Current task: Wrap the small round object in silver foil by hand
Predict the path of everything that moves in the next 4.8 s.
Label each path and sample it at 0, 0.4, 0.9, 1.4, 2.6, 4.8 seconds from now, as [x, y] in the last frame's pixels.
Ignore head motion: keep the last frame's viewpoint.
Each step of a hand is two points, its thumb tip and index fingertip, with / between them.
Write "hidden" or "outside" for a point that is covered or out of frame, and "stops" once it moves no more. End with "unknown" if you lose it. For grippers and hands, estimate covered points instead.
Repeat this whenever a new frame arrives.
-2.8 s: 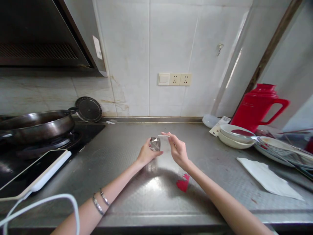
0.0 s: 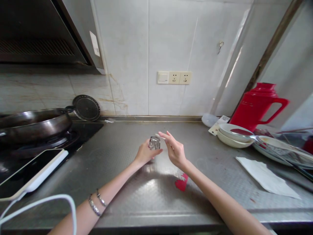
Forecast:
small white wipe: [160, 136] [154, 141] [149, 147] [156, 140] [158, 139] [152, 149]
left hand: [162, 150]/[157, 143] [162, 151]/[159, 142] [158, 151]/[155, 148] [162, 147]/[159, 147] [161, 144]/[159, 147] unknown
right hand: [166, 142]/[159, 135] [163, 149]/[152, 144] [158, 152]/[148, 148] [162, 145]/[155, 140] [156, 156]/[155, 136] [159, 151]/[150, 146]

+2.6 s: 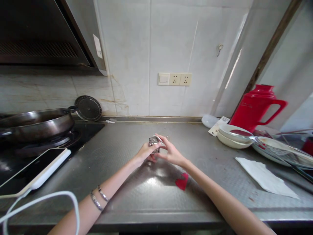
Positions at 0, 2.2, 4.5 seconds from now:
small white wipe: [158, 138] [153, 148] [154, 146]
right hand: [157, 155]/[156, 135] [160, 150]/[151, 146] [163, 149]/[152, 146]

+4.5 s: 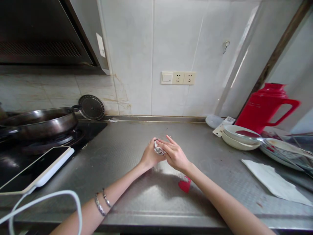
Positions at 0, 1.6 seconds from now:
small white wipe: [157, 147] [168, 137]
left hand: [168, 156]/[159, 140] [160, 144]/[162, 146]
right hand: [166, 150]/[155, 146] [171, 137]/[166, 136]

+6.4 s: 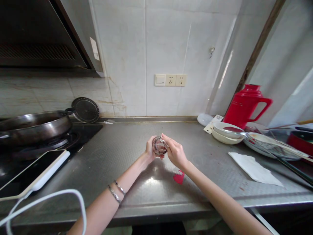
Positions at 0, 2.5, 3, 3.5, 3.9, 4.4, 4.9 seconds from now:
small white wipe: [162, 139] [158, 151] [160, 151] [163, 143] [162, 140] [154, 147] [158, 150]
right hand: [169, 145]/[160, 138] [165, 167]/[157, 161] [170, 158]/[160, 155] [172, 150]/[162, 143] [167, 144]/[160, 137] [160, 155]/[152, 150] [165, 164]/[157, 161]

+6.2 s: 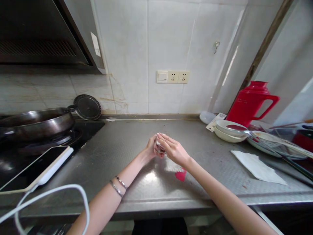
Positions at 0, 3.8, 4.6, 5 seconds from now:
small clear glass cup: [160, 146] [154, 138] [153, 135] [156, 136]
small white wipe: [158, 138] [153, 145] [165, 127] [162, 127]
left hand: [160, 134]/[167, 142] [150, 130]/[159, 133] [149, 127]/[157, 131] [161, 136]/[155, 126]
right hand: [166, 145]/[156, 140] [162, 151]/[151, 146] [168, 129]/[163, 127] [166, 126]/[163, 127]

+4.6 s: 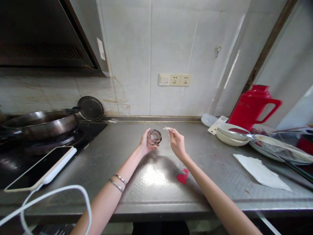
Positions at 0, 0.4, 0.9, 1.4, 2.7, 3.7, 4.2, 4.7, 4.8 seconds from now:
small clear glass cup: [155, 137] [158, 138] [163, 141] [165, 142] [162, 141] stops
small white wipe: [167, 129] [164, 130] [167, 136] hidden hidden [165, 136] stops
left hand: [151, 129]/[159, 133] [163, 138]/[157, 128] [166, 150]/[161, 127] [167, 151]/[160, 126] [168, 148]/[156, 128] [167, 147]/[156, 131] [167, 146]/[157, 130] [167, 143]/[155, 131] [168, 146]/[156, 131]
right hand: [170, 131]/[165, 130] [168, 128]/[165, 129] [166, 133]/[164, 135] [167, 136]/[163, 135] [164, 134]/[161, 134] [168, 131]/[160, 135] [168, 132]/[161, 134] [167, 134]/[162, 133] [169, 133]/[163, 133]

